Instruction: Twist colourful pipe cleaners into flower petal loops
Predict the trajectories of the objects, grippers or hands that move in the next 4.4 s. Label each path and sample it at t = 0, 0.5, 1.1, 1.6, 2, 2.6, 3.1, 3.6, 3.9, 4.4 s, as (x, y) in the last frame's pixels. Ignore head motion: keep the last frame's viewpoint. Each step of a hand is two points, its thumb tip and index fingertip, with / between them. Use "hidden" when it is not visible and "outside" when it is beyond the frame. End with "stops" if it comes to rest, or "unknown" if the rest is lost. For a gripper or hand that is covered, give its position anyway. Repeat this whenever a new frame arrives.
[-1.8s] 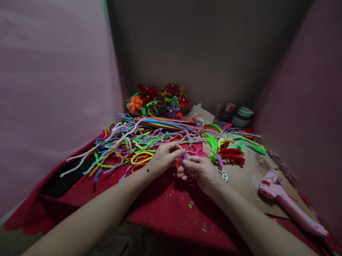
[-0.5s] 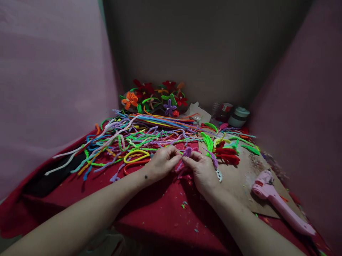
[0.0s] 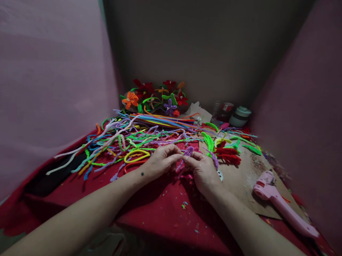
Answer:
left hand: (183, 155)/(181, 158) (179, 148)/(177, 157) (186, 158)/(183, 157) (182, 159)/(185, 160) (181, 153)/(181, 158) (182, 162)/(180, 165) (182, 155)/(183, 161) (182, 161)/(182, 168) (178, 161)/(179, 165) (182, 151)/(181, 151)

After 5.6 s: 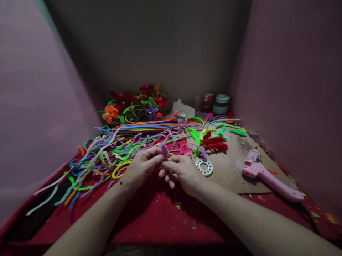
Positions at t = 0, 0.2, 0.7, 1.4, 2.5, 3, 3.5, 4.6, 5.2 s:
purple pipe cleaner petal: (165, 151) (173, 142) (194, 155) (194, 155) (194, 155) (194, 155) (194, 155) (194, 155) hidden
long purple pipe cleaner: hidden hidden hidden hidden (80, 125) (125, 131) (174, 150) (179, 153) (175, 139)
left hand: (165, 155)/(166, 160) (173, 148)/(174, 149) (177, 139)/(180, 140) (105, 150)/(106, 149) (80, 128)/(76, 129) (127, 133)/(129, 133) (167, 161)/(175, 155) (148, 173)/(145, 184) (152, 181)/(154, 185)
right hand: (162, 165)/(164, 170) (154, 186)/(159, 192) (155, 188)/(157, 194) (154, 208)/(155, 217) (155, 208)/(154, 216) (155, 173)/(152, 170) (181, 137)/(178, 140) (209, 116)/(207, 119) (173, 151)/(164, 139)

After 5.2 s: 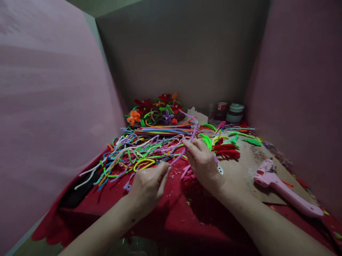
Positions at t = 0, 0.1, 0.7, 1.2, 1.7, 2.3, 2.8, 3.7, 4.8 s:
long purple pipe cleaner: (190, 141) (190, 150) (187, 142) (183, 145) (179, 148) (174, 149) (178, 148) (177, 146) (176, 150)
left hand: (169, 174)/(170, 178) (180, 182)/(181, 174) (184, 142)/(183, 144) (183, 144)/(185, 148) (181, 144)/(182, 149) (172, 138)/(169, 142) (183, 151)/(183, 150) (182, 149)/(180, 151) (180, 148)/(178, 150)
right hand: (187, 151)/(180, 140) (190, 147)/(183, 142) (191, 141)/(189, 140) (183, 154)/(179, 159) (180, 155)/(178, 159) (178, 163)/(184, 169) (181, 159)/(184, 164) (183, 157)/(181, 158) (180, 157)/(180, 161)

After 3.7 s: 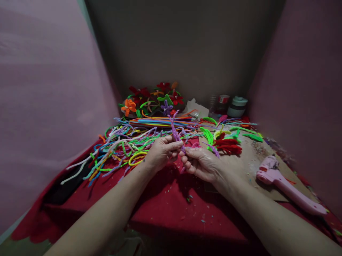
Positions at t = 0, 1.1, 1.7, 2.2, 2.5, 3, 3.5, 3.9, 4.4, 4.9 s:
long purple pipe cleaner: (177, 139) (177, 143) (180, 144) (182, 142) (183, 142) (180, 146) (180, 148) (183, 144) (182, 144) (180, 145)
left hand: (183, 143)/(181, 145) (181, 142)/(178, 143) (184, 145)/(180, 147) (185, 145)/(182, 148) (185, 150)/(186, 151) (182, 155)/(176, 160) (181, 147)/(183, 141) (181, 147)/(178, 153) (181, 149)/(178, 154) (180, 148)/(178, 150)
right hand: (183, 151)/(181, 152) (182, 152)/(180, 155) (181, 152)/(181, 155) (182, 152)/(183, 155) (184, 153)/(186, 156) (181, 157)/(183, 165) (185, 148)/(184, 152) (184, 155)/(184, 162) (181, 152)/(183, 160) (182, 152)/(180, 154)

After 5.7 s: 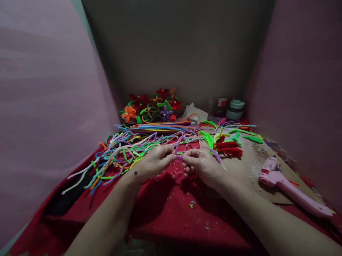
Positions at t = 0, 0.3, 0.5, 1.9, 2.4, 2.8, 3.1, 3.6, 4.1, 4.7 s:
long purple pipe cleaner: (177, 152) (178, 154) (179, 154) (183, 154) (185, 151) (185, 153) (184, 151) (185, 156) stops
left hand: (178, 155)/(172, 162) (179, 157)/(172, 162) (180, 158)/(174, 164) (181, 154)/(181, 156) (187, 161)/(183, 167) (187, 160)/(183, 163) (185, 154)/(179, 157) (189, 156)/(181, 158) (189, 156)/(183, 158) (191, 158)/(184, 159)
right hand: (181, 158)/(186, 161) (179, 158)/(180, 159) (178, 160)/(179, 161) (182, 156)/(185, 163) (188, 150)/(188, 154) (188, 151)/(191, 156) (185, 154)/(190, 160) (184, 160)/(188, 164) stops

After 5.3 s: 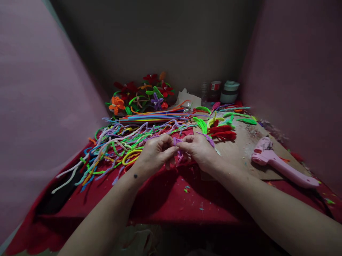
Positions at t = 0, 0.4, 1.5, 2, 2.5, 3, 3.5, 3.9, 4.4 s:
left hand: (182, 147)/(175, 150) (177, 144)/(170, 145) (178, 145)/(171, 145) (182, 151)/(175, 152) (180, 152)/(174, 151) (185, 149)/(181, 151) (183, 155)/(178, 157) (182, 153)/(181, 156) (177, 159)/(178, 159)
right hand: (177, 145)/(182, 150) (176, 144)/(183, 150) (177, 149)/(181, 153) (176, 149)/(181, 153) (176, 147)/(180, 152) (180, 139)/(181, 142) (184, 137)/(189, 139) (180, 138)/(182, 143) (180, 138)/(183, 142)

